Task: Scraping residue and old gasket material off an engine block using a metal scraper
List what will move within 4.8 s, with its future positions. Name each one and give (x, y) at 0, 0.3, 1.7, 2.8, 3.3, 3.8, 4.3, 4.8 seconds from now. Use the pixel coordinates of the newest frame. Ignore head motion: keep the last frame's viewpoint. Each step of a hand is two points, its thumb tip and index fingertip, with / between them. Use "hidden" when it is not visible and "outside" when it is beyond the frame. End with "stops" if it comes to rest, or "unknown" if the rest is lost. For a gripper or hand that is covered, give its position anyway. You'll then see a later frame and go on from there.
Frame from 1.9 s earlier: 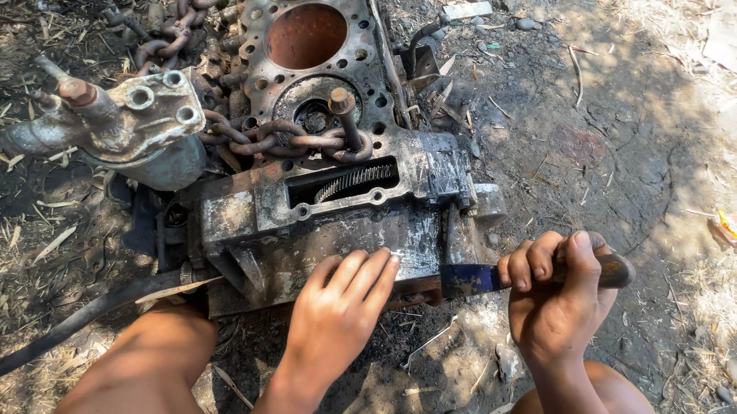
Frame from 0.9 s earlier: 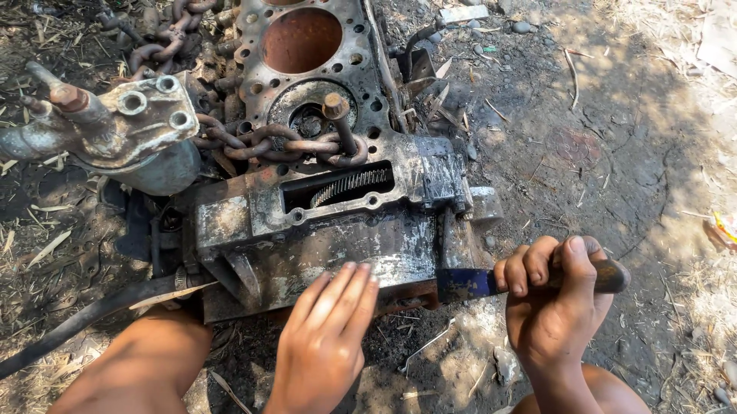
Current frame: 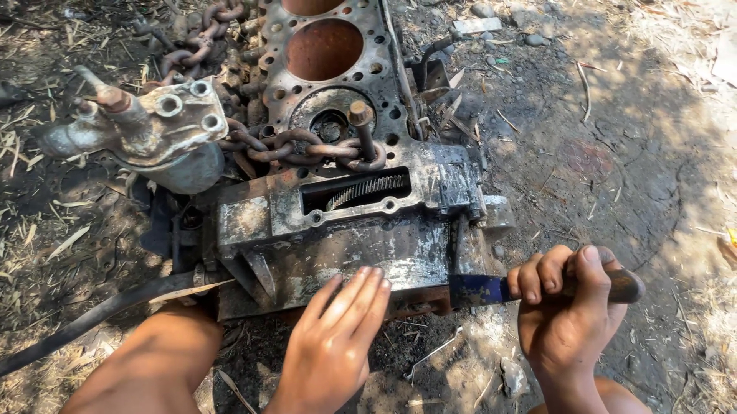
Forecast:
left hand: (359, 329)/(385, 282) (358, 307)/(382, 255) (367, 314)/(393, 262) (413, 329)/(415, 280) (408, 325)/(410, 276) (382, 314)/(390, 265) (363, 315)/(394, 266) (378, 290)/(379, 261)

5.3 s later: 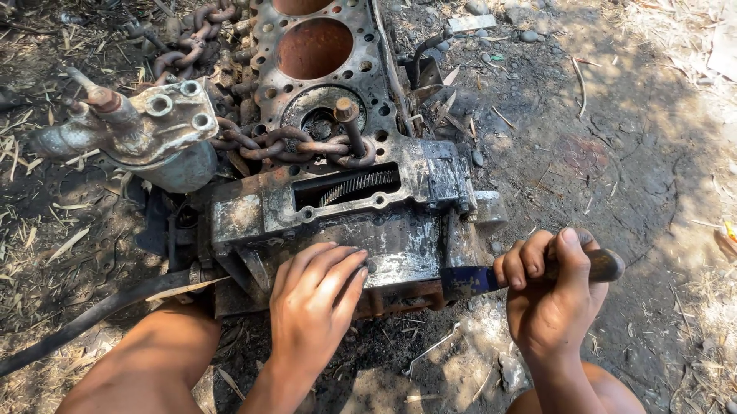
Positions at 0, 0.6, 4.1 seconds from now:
metal scraper with blue blade and wooden handle: (530, 274) (520, 291) (423, 262)
left hand: (365, 274)/(362, 253) (363, 275)/(359, 265) (379, 280)/(382, 273)
right hand: (566, 235)/(559, 254) (565, 254)/(566, 265) (434, 264)/(450, 283)

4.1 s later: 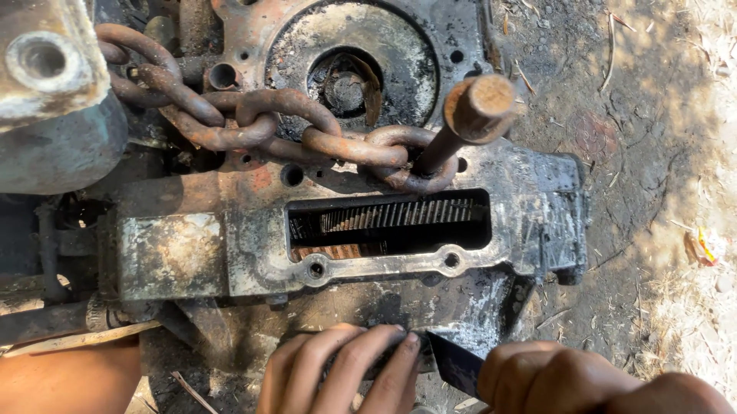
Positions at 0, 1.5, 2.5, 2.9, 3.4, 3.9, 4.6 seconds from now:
metal scraper with blue blade and wooden handle: (518, 385) (531, 403) outside outside (568, 335) (604, 357) (618, 385)
left hand: (404, 349)/(413, 345) (398, 367)/(410, 344) (393, 366)/(401, 349) (397, 366)/(401, 343) (427, 388)/(437, 375) (371, 376)/(387, 339) (339, 370)/(347, 343)
right hand: outside outside outside outside (691, 272)/(654, 324) outside/(689, 342) outside/(691, 388)

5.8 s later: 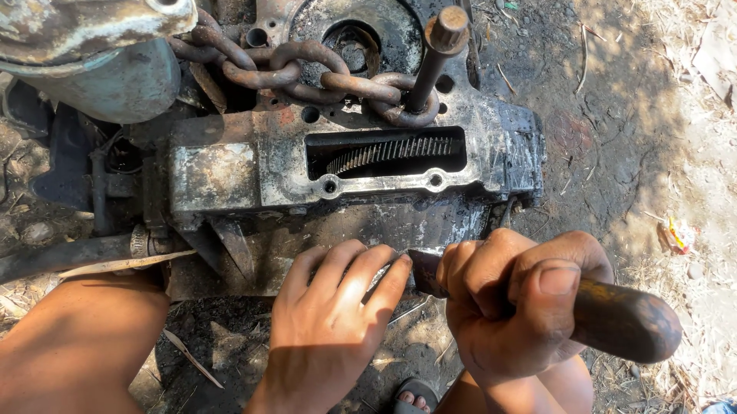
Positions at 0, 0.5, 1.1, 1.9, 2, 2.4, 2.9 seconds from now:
metal scraper with blue blade and wooden handle: (521, 296) (524, 298) (515, 288) (520, 249) (522, 251) (538, 256) (540, 260)
left hand: (385, 304)/(402, 257) (385, 298)/(402, 256) (386, 293)/(401, 256) (411, 293)/(424, 274) (411, 291)/(423, 272) (350, 282)/(352, 257) (350, 280)/(350, 252)
right hand: (557, 271)/(532, 286) (559, 267)/(534, 282) (535, 252)/(530, 271) (587, 186)/(577, 222) (588, 187)/(578, 224) (611, 191)/(598, 232) (616, 192)/(599, 231)

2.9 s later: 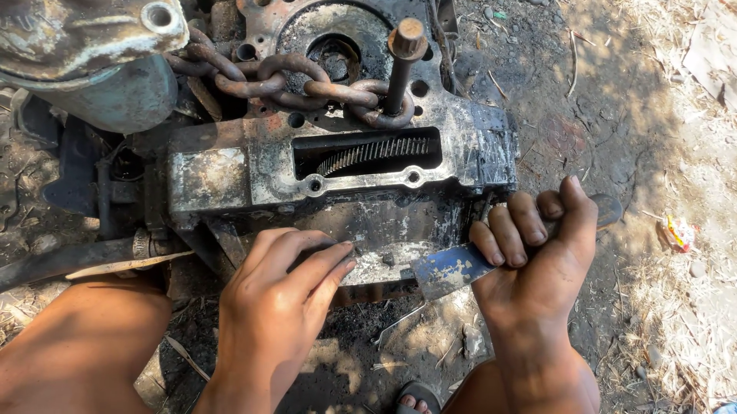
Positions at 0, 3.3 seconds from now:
metal scraper with blue blade and wooden handle: (514, 246) (501, 262)
right hand: (577, 182)/(563, 218) (487, 251)/(499, 235)

